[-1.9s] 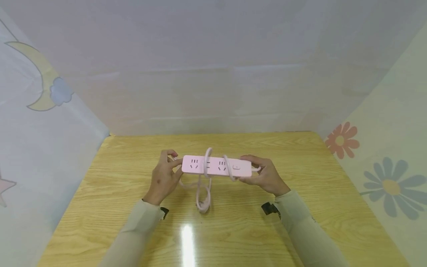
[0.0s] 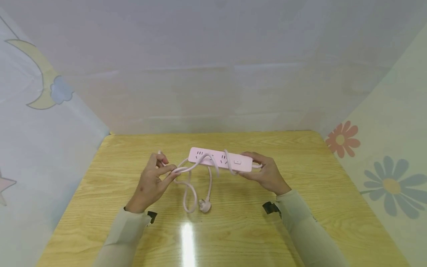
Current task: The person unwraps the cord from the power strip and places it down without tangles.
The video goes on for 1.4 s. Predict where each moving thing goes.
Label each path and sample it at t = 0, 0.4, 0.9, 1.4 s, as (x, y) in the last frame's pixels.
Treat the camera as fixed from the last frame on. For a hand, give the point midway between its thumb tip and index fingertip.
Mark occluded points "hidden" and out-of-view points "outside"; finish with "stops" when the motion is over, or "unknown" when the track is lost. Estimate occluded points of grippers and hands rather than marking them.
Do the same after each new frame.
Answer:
left hand: (181, 173) (185, 180) (189, 183) (189, 183)

